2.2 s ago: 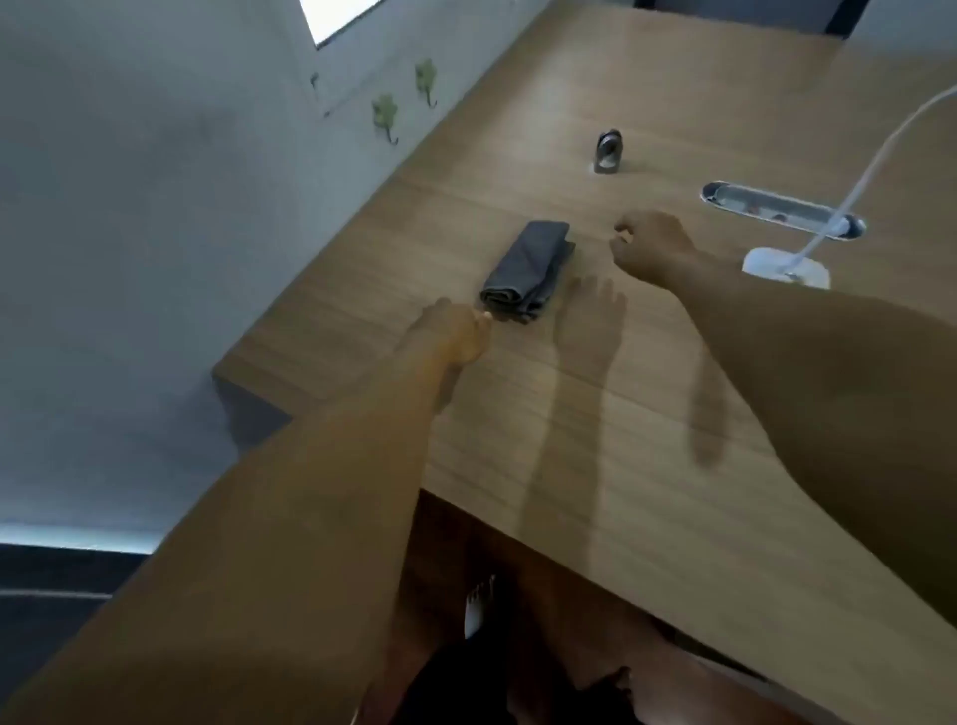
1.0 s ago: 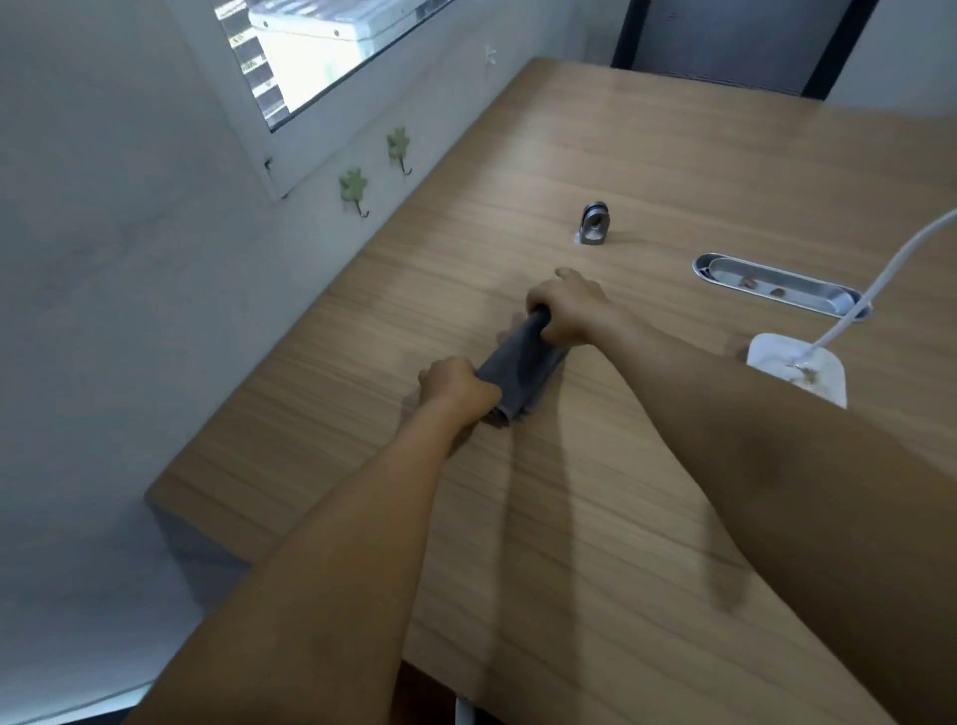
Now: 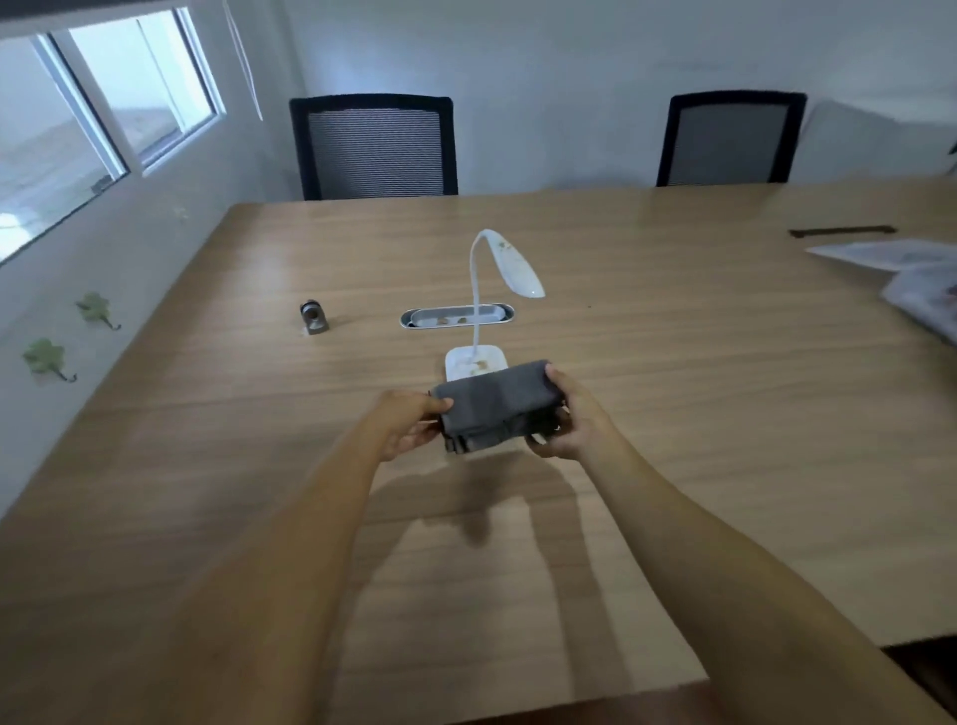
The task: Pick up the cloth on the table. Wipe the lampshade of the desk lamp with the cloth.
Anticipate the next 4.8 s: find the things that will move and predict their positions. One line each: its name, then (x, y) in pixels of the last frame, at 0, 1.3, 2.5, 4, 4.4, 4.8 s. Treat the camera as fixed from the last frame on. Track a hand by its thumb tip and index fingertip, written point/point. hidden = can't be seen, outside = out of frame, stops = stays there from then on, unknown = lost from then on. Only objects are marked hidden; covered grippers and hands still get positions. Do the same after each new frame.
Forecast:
folded gray cloth: (498, 405) (582, 260) (539, 241) (552, 243) (565, 224) (568, 245)
left hand: (452, 407)/(453, 400) (455, 399)/(439, 377) (474, 397)/(460, 387) stops
right hand: (541, 369)/(536, 390) (589, 258)/(572, 211) (556, 240)/(525, 215) (537, 213)/(537, 213) (551, 198)/(555, 192) (559, 215)/(563, 210)

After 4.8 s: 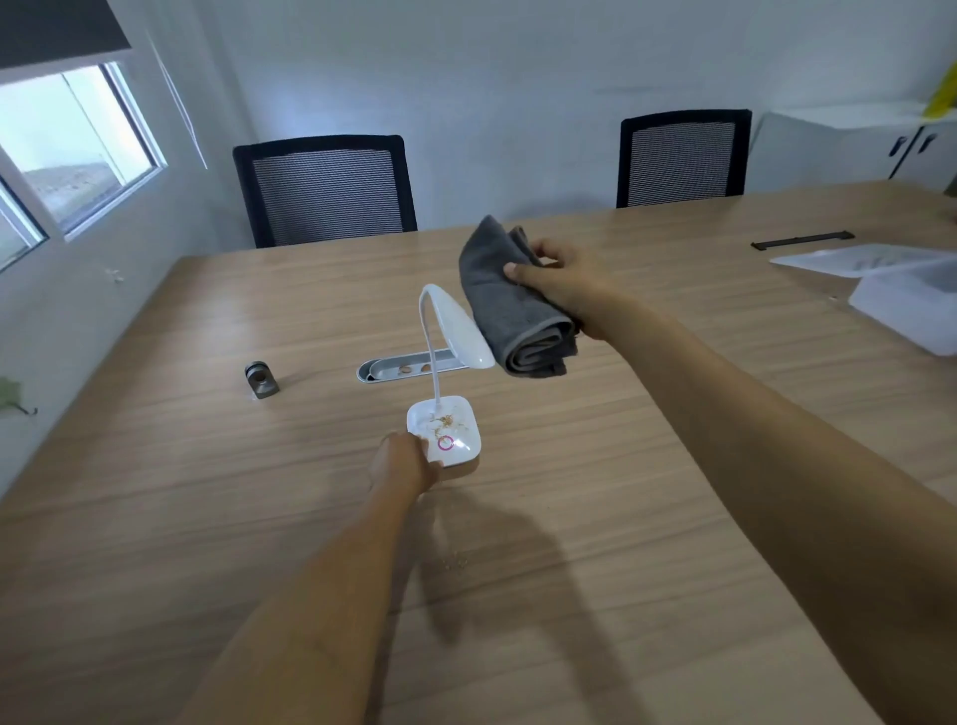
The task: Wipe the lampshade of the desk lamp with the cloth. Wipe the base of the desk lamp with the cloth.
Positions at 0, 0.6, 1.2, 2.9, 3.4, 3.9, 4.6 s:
folded gray cloth: (516, 300) (508, 289) (502, 413) (462, 395) (469, 395) (476, 396) (481, 415)
right hand: (503, 267)/(508, 260) (500, 260)/(502, 259) (490, 388)/(493, 383) (451, 382)/(452, 372) unknown

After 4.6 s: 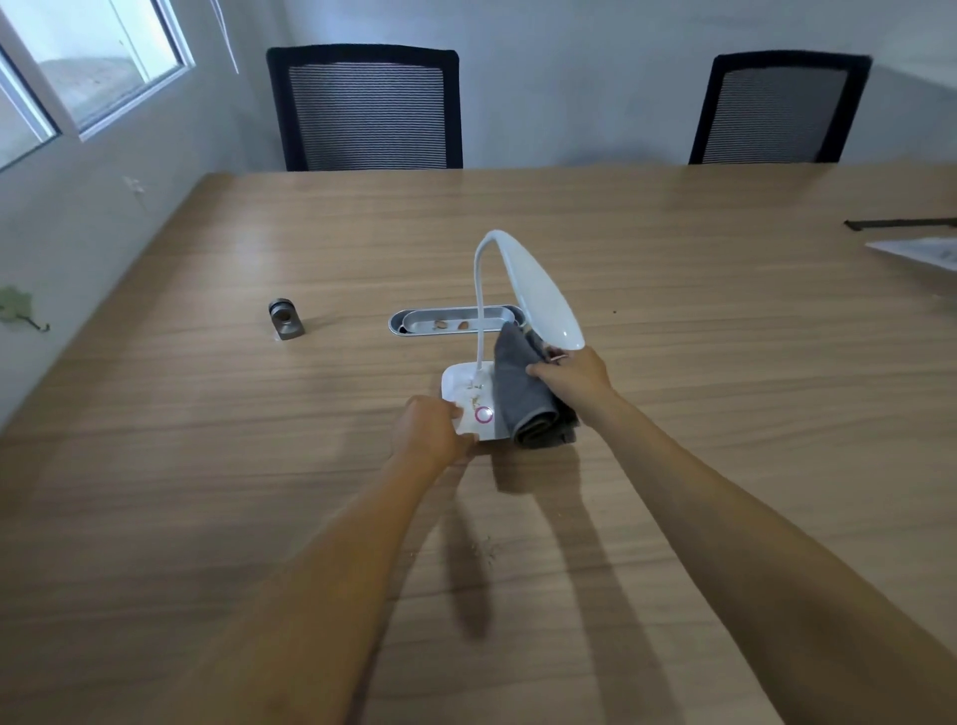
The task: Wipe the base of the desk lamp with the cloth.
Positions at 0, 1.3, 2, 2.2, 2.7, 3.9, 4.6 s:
folded gray cloth: (528, 389) (498, 446) (428, 389) (426, 361) (457, 384) (467, 399) (473, 395)
left hand: (477, 435)/(453, 407) (462, 449)/(453, 435) (394, 408)/(392, 411) (405, 391)/(396, 389) (436, 415)/(451, 396) (412, 402)/(438, 387) (431, 402)/(447, 381)
right hand: (534, 369)/(539, 361) (546, 443)/(525, 427) (525, 445)/(512, 400) (531, 445)/(510, 396) (531, 433)/(509, 398) (528, 435)/(516, 414) (535, 429)/(509, 400)

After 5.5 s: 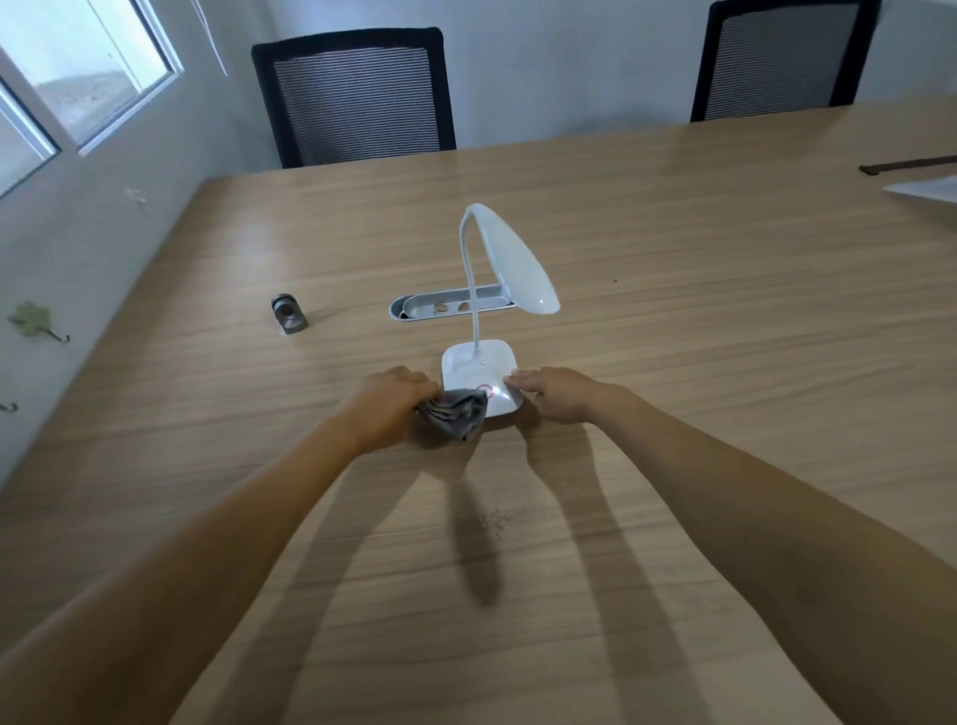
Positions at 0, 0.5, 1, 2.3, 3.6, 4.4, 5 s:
folded gray cloth: (453, 413) (472, 375) (486, 364) (455, 358) (420, 395) (422, 371) (443, 383)
left hand: (407, 406)/(434, 396) (438, 387)/(463, 365) (450, 374)/(470, 351) (448, 352)/(445, 357) (401, 394)/(393, 395) (414, 363)/(403, 363) (428, 377)/(420, 378)

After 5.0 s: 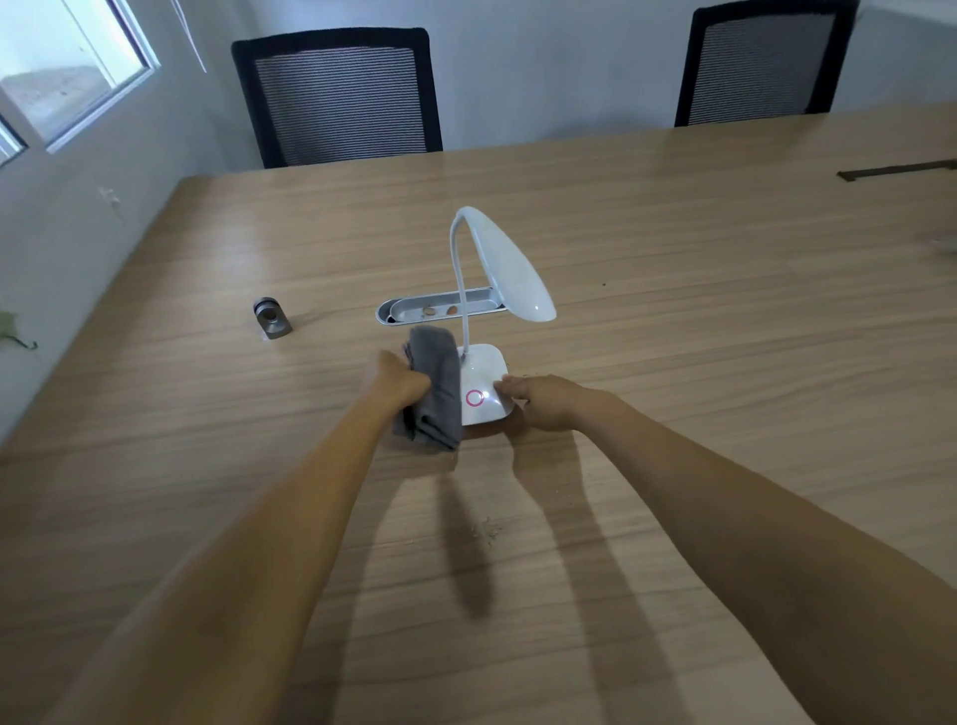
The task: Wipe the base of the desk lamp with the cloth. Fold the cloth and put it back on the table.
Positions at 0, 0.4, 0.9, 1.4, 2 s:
folded gray cloth: (432, 389) (432, 386) (368, 425) (307, 466) (134, 620)
left hand: (417, 383)/(409, 384) (415, 380)/(406, 382) (367, 412)/(369, 402) (298, 456)/(311, 433) (80, 602)/(69, 593)
right hand: (519, 413)/(497, 379) (516, 416)/(497, 379) (479, 411)/(474, 375) (381, 438)/(372, 434) (209, 577)/(221, 567)

